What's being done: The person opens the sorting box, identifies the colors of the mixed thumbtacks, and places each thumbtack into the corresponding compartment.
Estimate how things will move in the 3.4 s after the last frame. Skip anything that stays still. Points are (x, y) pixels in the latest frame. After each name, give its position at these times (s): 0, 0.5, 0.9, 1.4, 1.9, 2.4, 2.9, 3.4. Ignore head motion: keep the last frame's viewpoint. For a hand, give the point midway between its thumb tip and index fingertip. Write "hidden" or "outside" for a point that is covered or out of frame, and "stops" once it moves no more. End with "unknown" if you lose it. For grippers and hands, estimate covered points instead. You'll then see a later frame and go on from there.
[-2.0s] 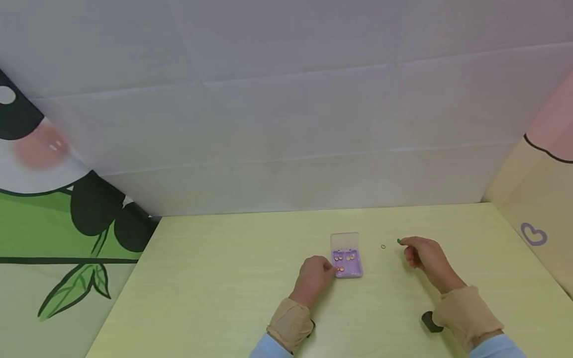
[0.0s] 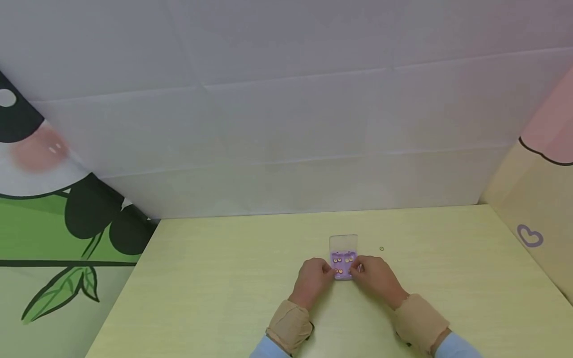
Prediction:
green thumbtack: (350, 271) (343, 298) stops
green thumbtack: (381, 249) (381, 249) (382, 267) (382, 271) (392, 277) (355, 296) (349, 300) (349, 300)
left hand: (324, 273) (321, 281) (320, 288) (318, 292) (316, 298) stops
right hand: (344, 270) (368, 258) (374, 267) (374, 270) (385, 278) (349, 292) (344, 281) unknown

